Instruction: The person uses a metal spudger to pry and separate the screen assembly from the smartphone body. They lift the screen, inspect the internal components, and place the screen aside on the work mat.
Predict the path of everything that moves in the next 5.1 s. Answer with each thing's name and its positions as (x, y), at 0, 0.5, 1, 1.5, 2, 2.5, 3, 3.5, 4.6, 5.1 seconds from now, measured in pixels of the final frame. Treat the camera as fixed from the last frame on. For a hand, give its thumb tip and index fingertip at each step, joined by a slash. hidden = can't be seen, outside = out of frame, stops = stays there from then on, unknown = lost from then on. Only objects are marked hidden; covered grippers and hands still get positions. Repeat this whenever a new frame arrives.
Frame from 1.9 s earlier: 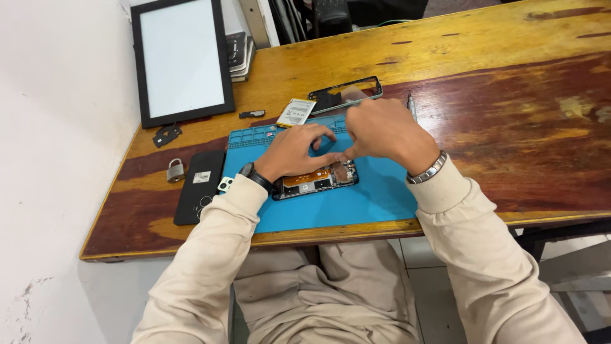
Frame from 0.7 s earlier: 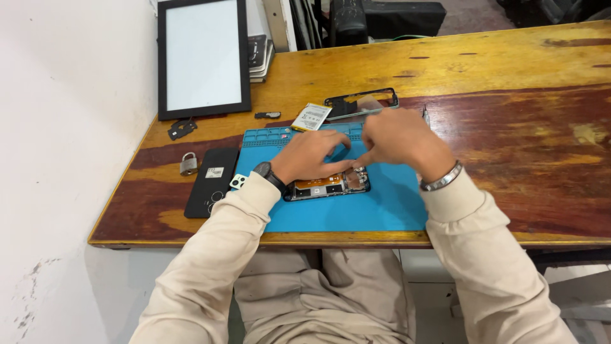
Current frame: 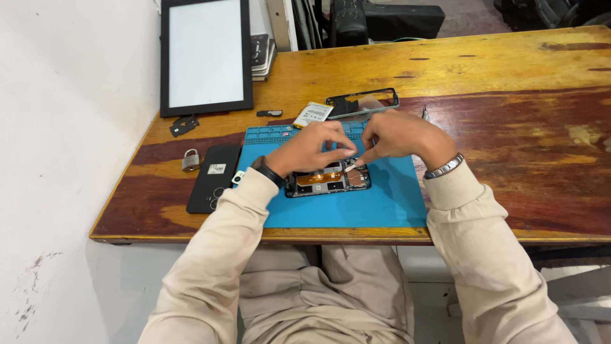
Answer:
opened smartphone chassis: (327, 179) (327, 179) (327, 179) (327, 179) (327, 179) (327, 179) (327, 179) (327, 179) (327, 179) (326, 166)
thin metal spudger: (360, 161) (385, 133) (400, 115) (394, 112) (392, 95) (359, 112) (359, 105) (356, 113) (357, 108) (367, 92)
white phone battery with yellow edges: (313, 116) (313, 116) (313, 116) (313, 116) (313, 116) (314, 113) (323, 117) (325, 88) stops
left hand: (350, 159)/(354, 155) (323, 160)/(334, 168) (322, 141)/(330, 141) (327, 136)/(324, 132) (320, 132)/(298, 98) (314, 130)/(302, 103) (323, 152)/(333, 131) (317, 175)/(322, 167) (330, 170)/(321, 155) (338, 199)/(321, 139)
right hand: (362, 167)/(377, 157) (380, 136)/(403, 134) (400, 133)/(400, 120) (394, 127)/(398, 119) (390, 117)/(393, 99) (361, 126)/(357, 108) (358, 119)/(359, 114) (352, 122)/(361, 118) (351, 118)/(362, 113) (355, 100)/(370, 98)

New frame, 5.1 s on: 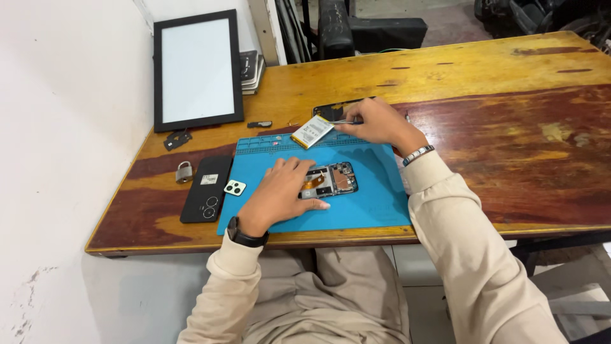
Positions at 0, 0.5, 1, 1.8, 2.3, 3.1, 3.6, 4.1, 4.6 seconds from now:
opened smartphone chassis: (318, 182) (302, 176) (240, 168) (227, 178) stops
thin metal spudger: (347, 122) (346, 117) (285, 122) (287, 169) (288, 170) (286, 178) (282, 133) (288, 152) (285, 172)
left hand: (327, 210)/(311, 163) (310, 184)/(297, 168) (223, 153)/(239, 136) (188, 195)/(212, 157) (187, 196)/(215, 162) (190, 192)/(216, 160) (184, 192)/(213, 162) (191, 189)/(220, 159) (189, 188)/(210, 152)
right hand: (337, 130)/(350, 127) (338, 104)/(349, 120) (292, 130)/(275, 117) (293, 204)/(280, 173) (286, 190)/(278, 175) (292, 180)/(287, 177) (287, 136)/(285, 130) (290, 169)/(295, 158) (297, 202)/(297, 171)

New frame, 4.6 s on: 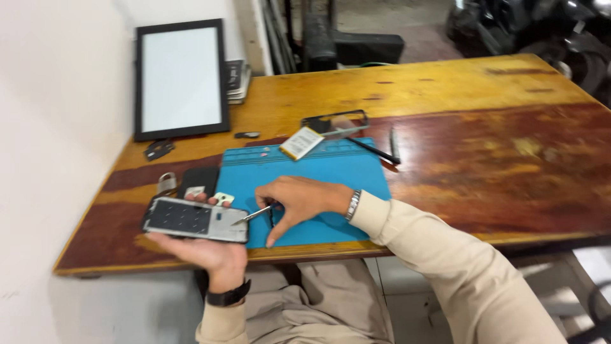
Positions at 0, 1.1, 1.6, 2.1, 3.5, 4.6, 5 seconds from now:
opened smartphone chassis: (196, 221) (235, 188) (243, 186) (248, 176) (250, 182) (277, 174) (278, 174)
thin metal spudger: (258, 212) (271, 172) (273, 173) (277, 169) (271, 163) (275, 140) (277, 140)
left hand: (146, 235)/(172, 190) (197, 191)/(224, 162) (210, 187)/(234, 162) (224, 176)/(244, 155) (213, 177)/(239, 152) (247, 169)/(264, 149) (248, 169)/(265, 150)
right hand: (271, 246)/(272, 210) (280, 177)/(264, 170) (287, 179)/(269, 170) (294, 174)/(277, 167) (275, 170)/(265, 155) (292, 152)/(271, 128) (294, 152)/(273, 128)

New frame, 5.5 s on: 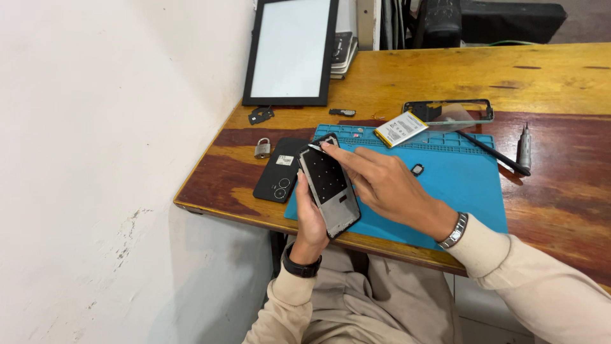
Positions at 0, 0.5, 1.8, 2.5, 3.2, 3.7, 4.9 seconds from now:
opened smartphone chassis: (329, 186) (332, 190) (367, 169) (374, 161) (366, 159) (368, 159) (377, 150)
thin metal spudger: (324, 151) (322, 157) (369, 180) (378, 171) (382, 185) (391, 204) (413, 181)
left hand: (299, 175)/(325, 157) (303, 179)/(330, 162) (332, 156)/(372, 142) (339, 152)/(374, 132) (331, 148)/(373, 128) (334, 144)/(375, 129) (350, 138)/(390, 129)
right hand: (345, 171)/(325, 142) (345, 178)/(324, 148) (400, 193)/(364, 178) (407, 183)/(375, 169) (411, 196)/(377, 186) (413, 211)/(382, 210) (446, 176)/(405, 182)

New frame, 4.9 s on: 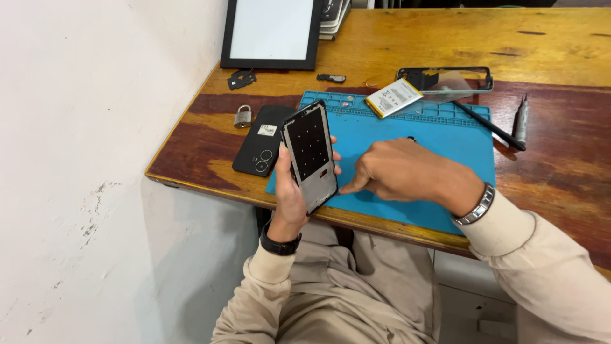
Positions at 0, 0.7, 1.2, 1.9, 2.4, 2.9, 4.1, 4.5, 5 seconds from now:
opened smartphone chassis: (309, 158) (305, 157) (310, 164) (317, 163) (318, 166) (316, 166) (321, 159) (321, 159) (327, 161)
thin metal spudger: (347, 190) (345, 181) (354, 177) (352, 175) (353, 178) hidden (354, 177) (355, 173) (353, 168)
left hand: (278, 145)/(325, 134) (277, 154)/(309, 127) (285, 173)/(296, 130) (300, 182)/(304, 125) (301, 184)/(304, 126) (300, 188)/(304, 126) (304, 179)/(306, 122) (308, 179)/(309, 121) (311, 181)/(317, 127)
right hand: (378, 186)/(338, 191) (373, 181)/(340, 183) (375, 181)/(346, 178) (364, 181)/(343, 178) (364, 184)/(343, 180) unknown

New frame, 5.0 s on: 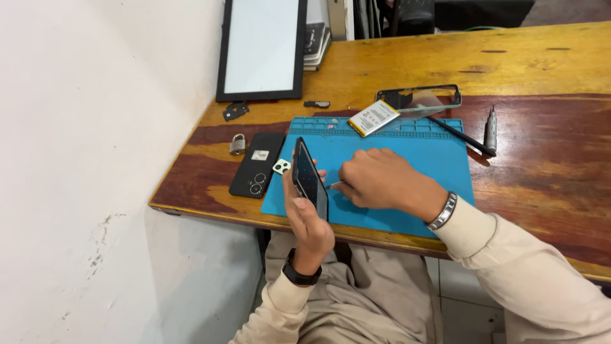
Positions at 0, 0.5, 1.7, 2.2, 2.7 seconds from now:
opened smartphone chassis: (310, 182) (293, 185) (280, 180) stops
left hand: (297, 198)/(301, 154) (270, 191)/(289, 160) (255, 181)/(270, 153) stops
right hand: (339, 192)/(360, 188) (346, 200)/(352, 193) (339, 194)/(341, 185) stops

